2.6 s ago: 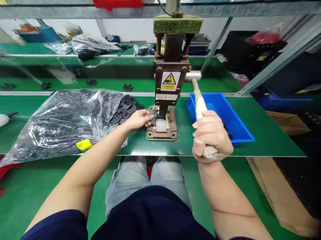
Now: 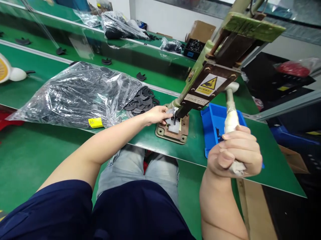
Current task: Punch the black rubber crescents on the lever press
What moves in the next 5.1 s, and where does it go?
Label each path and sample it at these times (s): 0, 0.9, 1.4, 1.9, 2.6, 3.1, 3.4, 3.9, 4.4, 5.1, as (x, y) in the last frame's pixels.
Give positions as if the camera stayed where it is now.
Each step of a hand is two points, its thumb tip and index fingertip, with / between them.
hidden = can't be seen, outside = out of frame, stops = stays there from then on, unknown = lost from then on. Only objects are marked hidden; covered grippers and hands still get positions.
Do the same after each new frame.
tape-wrapped press lever: (232, 121) (231, 121) (232, 122) outside stops
black rubber crescent: (175, 118) (175, 118) (175, 118) (175, 118) (170, 128) (171, 135) (166, 131) (171, 134) (170, 126) (160, 107)
black rubber crescent: (170, 113) (170, 114) (169, 116) (170, 116) (163, 126) (164, 131) (161, 128) (167, 129) (168, 127) (158, 108)
left hand: (175, 115)/(169, 115) (174, 116)/(169, 116) (174, 117)/(170, 117) (173, 117)/(170, 117) (170, 125)/(160, 126) (171, 131)/(163, 132) (170, 128)/(158, 130) (170, 130)/(157, 132) (172, 130)/(160, 131) (165, 100)/(158, 101)

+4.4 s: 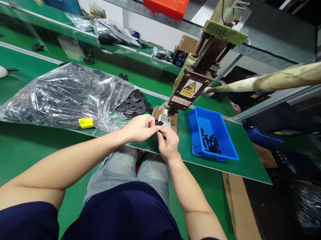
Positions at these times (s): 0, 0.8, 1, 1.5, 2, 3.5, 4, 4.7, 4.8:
black rubber crescent: (160, 124) (150, 109) (159, 88) (148, 84) stops
black rubber crescent: (158, 125) (149, 110) (157, 88) (148, 85) stops
small black strip: hidden hidden hidden hidden hidden (211, 132) (179, 141) (168, 139) (169, 137)
left hand: (161, 128)/(150, 129) (156, 102)/(150, 103) (157, 85)/(155, 87) (141, 100)/(138, 97) (145, 107)/(143, 103) (135, 116)/(133, 116) (163, 137)/(163, 128) (169, 143)/(164, 143) (169, 142)/(165, 139)
right hand: (159, 134)/(158, 131) (167, 145)/(168, 136) (178, 152)/(177, 137) unknown

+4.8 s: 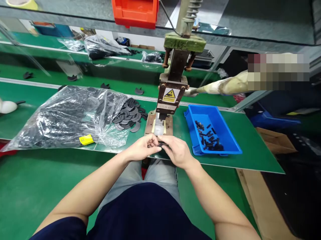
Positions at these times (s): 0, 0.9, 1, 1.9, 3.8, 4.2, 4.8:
tape-wrapped press lever: (236, 83) (209, 109) (196, 119) (191, 120) stops
black rubber crescent: hidden hidden hidden (135, 125) (157, 118) (156, 120) (156, 120)
small black strip: (160, 143) (160, 123) (159, 123) hidden hidden hidden hidden
left hand: (161, 148)/(157, 145) (157, 124)/(159, 124) (157, 124)/(159, 124) (138, 131)/(133, 128) (160, 123)/(157, 123) (124, 119)/(122, 117) (122, 121)/(118, 116)
right hand: (165, 148)/(160, 139) (205, 124)/(208, 131) (189, 140)/(194, 146) (184, 144)/(186, 149) (184, 144)/(188, 148) (186, 144)/(186, 149) (187, 144)/(186, 148)

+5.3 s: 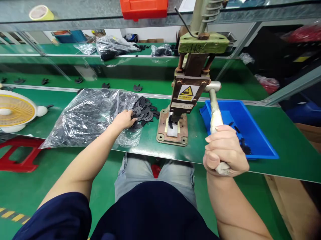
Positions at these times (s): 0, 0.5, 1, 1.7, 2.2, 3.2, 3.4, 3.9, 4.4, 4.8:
tape-wrapped press lever: (217, 123) (216, 121) (216, 121) (217, 121) (216, 122) (215, 122) (215, 121) (238, 108) (268, 76) (268, 76)
black rubber crescent: (171, 122) (171, 122) (171, 122) (171, 122) (171, 122) (171, 122) (171, 122) (170, 121) (154, 129) (147, 139)
black rubber crescent: hidden hidden (135, 112) (134, 118) (165, 121) (166, 120) (165, 120) (165, 120) (152, 127) (149, 136)
small black strip: hidden hidden hidden hidden hidden hidden hidden (175, 123) (169, 128) (165, 135)
left hand: (136, 118)/(132, 115) (140, 121)/(135, 118) (140, 112)/(132, 111) (135, 117)/(133, 116) (170, 120)/(165, 123) (170, 121)/(165, 123) (171, 122)/(166, 122) (170, 122)/(166, 123) (161, 126)/(155, 131) (158, 134)/(152, 138)
right hand: (210, 152)/(208, 155) (210, 152)/(209, 155) (209, 151)/(208, 155) (209, 151)/(209, 155) (210, 152)/(209, 155) (212, 152)/(211, 157) (213, 153)/(211, 157) (253, 128)/(266, 99) (173, 134)/(176, 127) (159, 137)/(162, 135)

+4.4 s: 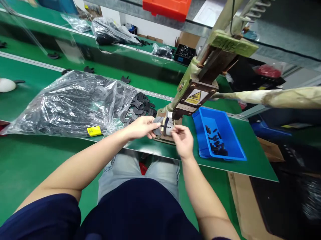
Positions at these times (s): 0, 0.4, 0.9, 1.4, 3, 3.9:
black rubber crescent: (166, 126) (159, 135) (160, 134) (158, 135) (155, 85) (151, 86)
black rubber crescent: (159, 125) (154, 133) (156, 132) (156, 135) (153, 86) (151, 87)
small black strip: (171, 127) (167, 134) (169, 133) (166, 135) hidden hidden
left hand: (164, 125)/(156, 128) (161, 131)/(154, 135) (163, 130)/(156, 134) (156, 128)/(151, 126) (157, 84)/(154, 85) (138, 116)/(137, 121)
right hand: (174, 133)/(176, 127) (160, 135)/(162, 133) (163, 135)/(164, 132) (162, 137)/(161, 133) (216, 149)/(214, 145) (206, 148)/(205, 142)

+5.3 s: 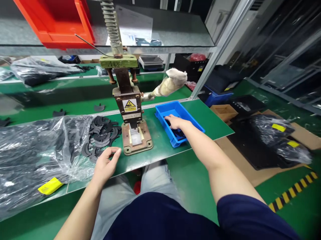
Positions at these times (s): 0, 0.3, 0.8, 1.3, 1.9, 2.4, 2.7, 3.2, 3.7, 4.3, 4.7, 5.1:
tape-wrapped press lever: (166, 87) (166, 87) (166, 87) (166, 87) (166, 87) (155, 90) (155, 99) (154, 121) stops
black rubber crescent: hidden hidden hidden hidden hidden hidden hidden hidden hidden (91, 150) (96, 144) (117, 134)
small black strip: hidden (173, 125) (171, 127) (141, 144) (134, 142) (133, 130) (134, 130) (131, 131) hidden hidden hidden hidden
left hand: (120, 151)/(120, 152) (120, 153)/(120, 154) (130, 145)/(130, 144) (138, 151)/(138, 146) (136, 144)/(134, 140) (130, 132)/(130, 132) (132, 132)/(133, 132) (129, 134)/(131, 130) (85, 156)/(92, 148) (87, 157)/(91, 155) (98, 148)/(92, 148) (121, 136)/(114, 136)
right hand: (168, 129)/(164, 120) (174, 128)/(173, 125) (167, 130)/(166, 125) (144, 147)/(140, 135) (147, 140)/(141, 130) (220, 46)/(156, 58) (156, 103)/(161, 106) (154, 144)/(160, 147) stops

